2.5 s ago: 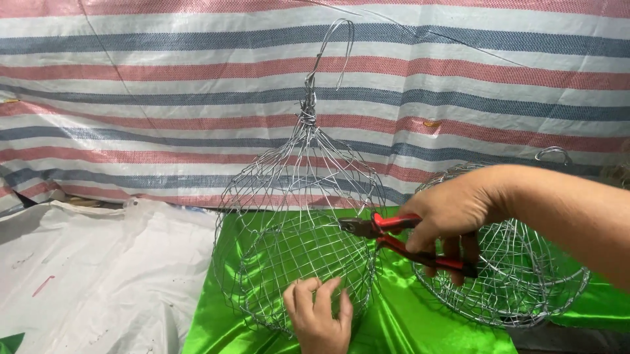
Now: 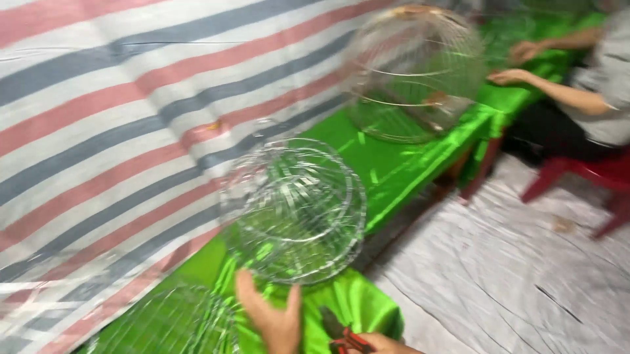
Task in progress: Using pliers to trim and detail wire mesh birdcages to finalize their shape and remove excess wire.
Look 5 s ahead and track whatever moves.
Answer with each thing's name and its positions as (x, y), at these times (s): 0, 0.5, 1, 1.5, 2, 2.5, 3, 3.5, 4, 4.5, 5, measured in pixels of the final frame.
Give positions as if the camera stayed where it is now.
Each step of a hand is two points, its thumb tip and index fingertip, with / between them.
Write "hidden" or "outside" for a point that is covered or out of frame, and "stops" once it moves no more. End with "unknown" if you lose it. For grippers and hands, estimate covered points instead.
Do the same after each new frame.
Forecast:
red-handled pliers: (344, 340) (345, 340) (346, 340) (348, 337) (346, 341) (346, 340) (347, 345) (359, 327) (388, 313) (412, 291) (460, 240)
round wire birdcage with hook: (293, 211) (293, 211) (293, 211) (293, 211) (293, 211) (293, 211) (293, 211) (293, 211) (293, 211) (289, 219) (290, 256)
left hand: (296, 286)/(247, 272) (305, 283)/(264, 270) (308, 287)/(265, 276) (308, 284)/(268, 268) (302, 289)/(268, 269) (289, 287)/(271, 268) (285, 284)/(272, 267) (295, 285)/(269, 271) (310, 170)/(259, 154) (265, 191)/(250, 187) (249, 309)/(228, 296)

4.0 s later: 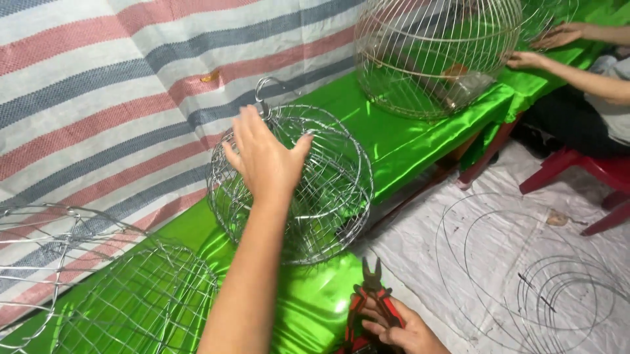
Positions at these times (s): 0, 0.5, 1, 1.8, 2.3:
red-handled pliers: (372, 293) (399, 274) (458, 230) (420, 246) (413, 248)
round wire birdcage with hook: (292, 185) (280, 190) (276, 230) (268, 244) (282, 250)
left hand: (308, 139)/(252, 115) (254, 158)/(237, 151) (225, 288)/(202, 272) (171, 329)/(157, 296) (153, 348)/(164, 337)
right hand: (381, 339)/(366, 294) (405, 315)/(395, 274) (447, 263)/(452, 231) (438, 277)/(408, 234) (439, 284)/(411, 232)

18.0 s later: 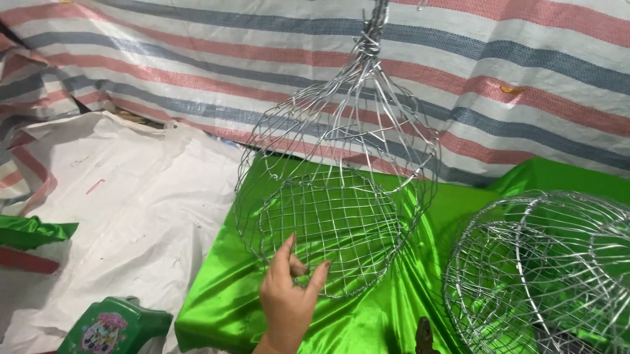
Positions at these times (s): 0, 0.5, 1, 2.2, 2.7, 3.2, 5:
red-handled pliers: hidden hidden (413, 322) (378, 280) (380, 282) (396, 303) (386, 313)
teardrop-shaped wire birdcage: (337, 177) (337, 177) (337, 177) (330, 187) (332, 188) (329, 186) (322, 210)
left hand: (325, 266)/(296, 242) (311, 267)/(279, 236) (346, 253)/(319, 208) (397, 209)/(399, 189) (395, 213)/(400, 187) (382, 195)/(383, 176) (390, 239)/(358, 236)

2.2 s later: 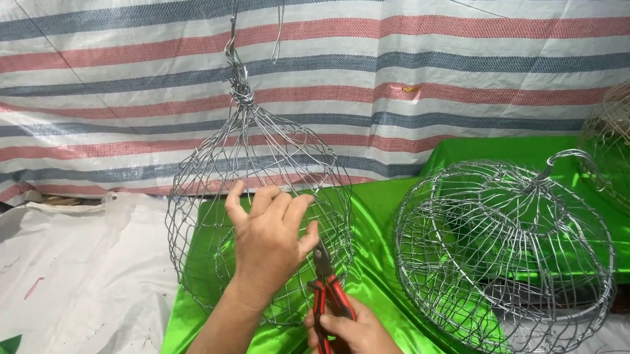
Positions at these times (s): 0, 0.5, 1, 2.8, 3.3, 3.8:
red-handled pliers: (328, 285) (327, 286) (347, 301) (343, 313) (342, 300) (359, 301)
teardrop-shaped wire birdcage: (258, 214) (259, 215) (255, 214) (253, 237) stops
left hand: (316, 217)/(309, 200) (315, 221)/(310, 198) (296, 209)/(290, 193) (311, 245)/(283, 250) stops
right hand: (319, 319)/(312, 303) (330, 338)/(309, 303) outside/(323, 315) outside/(316, 328) (334, 344)/(323, 331) outside/(337, 317)

